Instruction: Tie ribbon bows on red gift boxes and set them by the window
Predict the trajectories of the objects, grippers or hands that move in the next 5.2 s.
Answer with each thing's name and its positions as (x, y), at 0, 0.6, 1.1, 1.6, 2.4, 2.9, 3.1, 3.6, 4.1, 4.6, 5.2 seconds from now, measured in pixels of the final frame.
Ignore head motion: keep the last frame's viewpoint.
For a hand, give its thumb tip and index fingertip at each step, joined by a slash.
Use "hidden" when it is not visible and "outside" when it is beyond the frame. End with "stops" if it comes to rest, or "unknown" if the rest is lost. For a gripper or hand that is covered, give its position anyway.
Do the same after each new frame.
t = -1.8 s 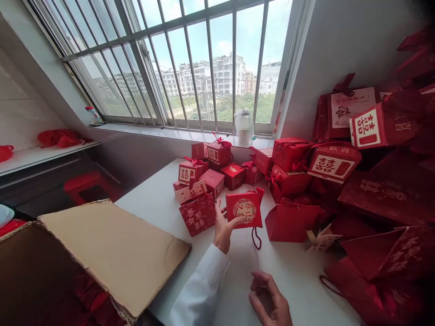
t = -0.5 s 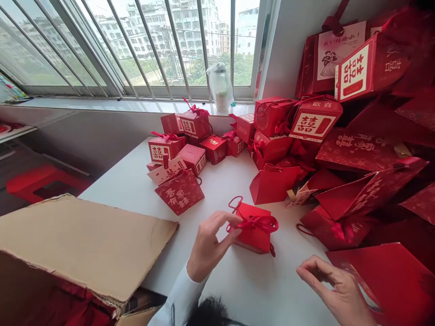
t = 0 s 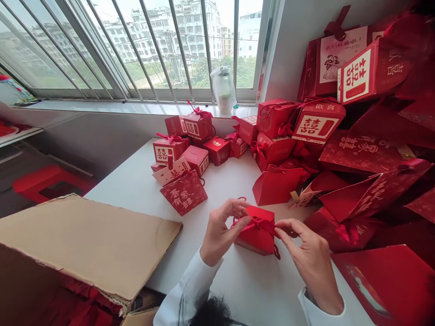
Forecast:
left hand: (250, 217)/(251, 210) (251, 247)/(254, 241) (239, 223)/(237, 224) (232, 210)/(236, 212) (251, 206)/(251, 211) (249, 198)/(246, 204) (242, 194)/(237, 198) (222, 154)/(218, 158) (216, 306)/(201, 317) (256, 220)/(257, 219) (256, 205)/(255, 206)
right hand: (277, 227)/(275, 229) (283, 223)/(280, 224) (257, 232)/(248, 233) (267, 249)/(253, 248) (265, 248)/(249, 246) (267, 255)/(252, 259) (271, 258)/(256, 262) (271, 260)/(257, 253) (273, 224)/(266, 213) (296, 199)/(291, 201) (260, 258)/(261, 269)

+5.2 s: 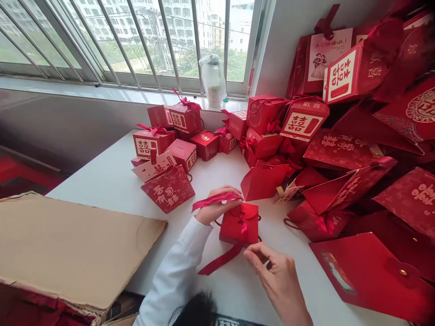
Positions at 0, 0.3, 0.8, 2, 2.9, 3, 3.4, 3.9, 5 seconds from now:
small red gift box with ribbon and cord handles: (240, 224) (238, 217) (234, 219) (234, 225) (236, 229) (235, 234) (238, 234) (238, 235) (248, 236)
left hand: (244, 202)/(244, 203) (231, 204)/(229, 210) (222, 214)/(214, 223) (229, 212)/(221, 212) (232, 217)/(223, 225) (233, 218)/(223, 225) (240, 228)/(222, 234) (236, 226)/(223, 233) (245, 243)/(238, 242)
right hand: (248, 254)/(248, 265) (246, 236)/(245, 236) (250, 206)/(252, 215) (247, 213)/(251, 222) (251, 215)/(260, 225) (252, 218)/(262, 228) (254, 226)/(261, 229) (254, 225)/(255, 218) (262, 225)/(261, 219)

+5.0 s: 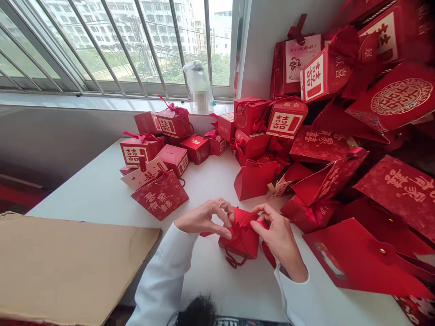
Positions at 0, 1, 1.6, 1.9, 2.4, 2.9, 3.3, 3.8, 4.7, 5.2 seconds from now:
left hand: (238, 240)/(232, 240) (245, 228)/(245, 231) (244, 225)/(249, 224) (243, 229)/(248, 228) (239, 228)/(245, 227) (243, 229)/(247, 229) (241, 228)/(244, 230) (242, 226)/(245, 227) (239, 217)/(240, 219) (243, 224)/(239, 214)
right hand: (254, 222)/(253, 216) (253, 221)/(250, 218) (252, 221)/(250, 219) (252, 221)/(251, 215) (260, 220)/(261, 210) (260, 216)/(258, 203) (257, 224)/(257, 224) (254, 219)/(254, 222) (264, 214)/(263, 206) (262, 218)/(259, 216)

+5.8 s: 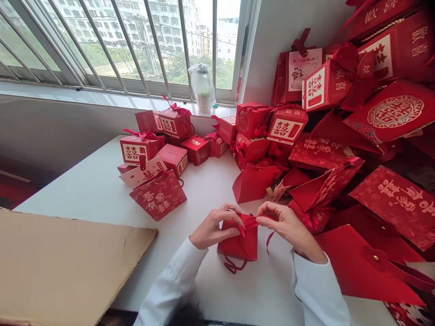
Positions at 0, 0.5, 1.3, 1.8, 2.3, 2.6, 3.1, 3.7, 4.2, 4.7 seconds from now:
left hand: (245, 232)/(244, 236) (247, 233)/(244, 220) (238, 223)/(243, 223) (238, 221)/(242, 223) (238, 221)/(241, 223) (236, 222)/(241, 223) (238, 222)/(241, 223) (233, 221)/(236, 209) (238, 220)/(241, 222) (237, 221)/(240, 218)
right hand: (257, 217)/(260, 221) (252, 210)/(250, 215) (254, 236)/(240, 241) (254, 242)/(237, 233) (246, 231)/(245, 236) (258, 252)/(254, 252) (247, 228)/(245, 230) (242, 226)/(241, 230) (244, 225)/(247, 231) (244, 208)/(244, 213)

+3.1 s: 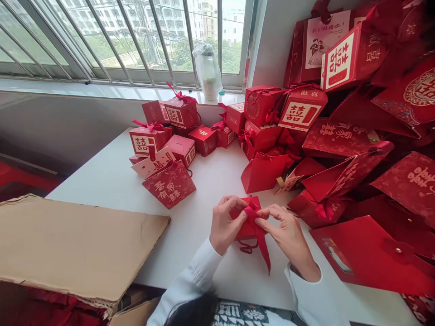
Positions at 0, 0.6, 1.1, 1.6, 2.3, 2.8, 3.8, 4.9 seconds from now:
left hand: (246, 210)/(249, 211) (241, 209)/(244, 197) (246, 208)/(250, 209) (245, 209)/(249, 206) (248, 205)/(246, 200) (245, 205)/(244, 197) (237, 205)/(242, 196) (240, 212)/(239, 191)
right hand: (255, 216)/(253, 218) (250, 214)/(249, 218) (253, 213)/(255, 218) (252, 196)/(252, 202) (255, 213)/(255, 197) (251, 210)/(248, 192) (250, 210)/(246, 211) (256, 209)/(253, 213)

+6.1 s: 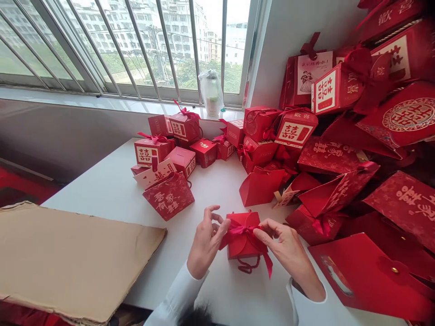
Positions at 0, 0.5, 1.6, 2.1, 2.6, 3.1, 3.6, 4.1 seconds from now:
left hand: (227, 217)/(221, 209) (227, 241)/(231, 246) (226, 241)/(218, 246) (222, 235)/(220, 228) (243, 230)/(249, 233) (234, 218)/(232, 221) (233, 214)/(233, 220) (232, 214)/(229, 220)

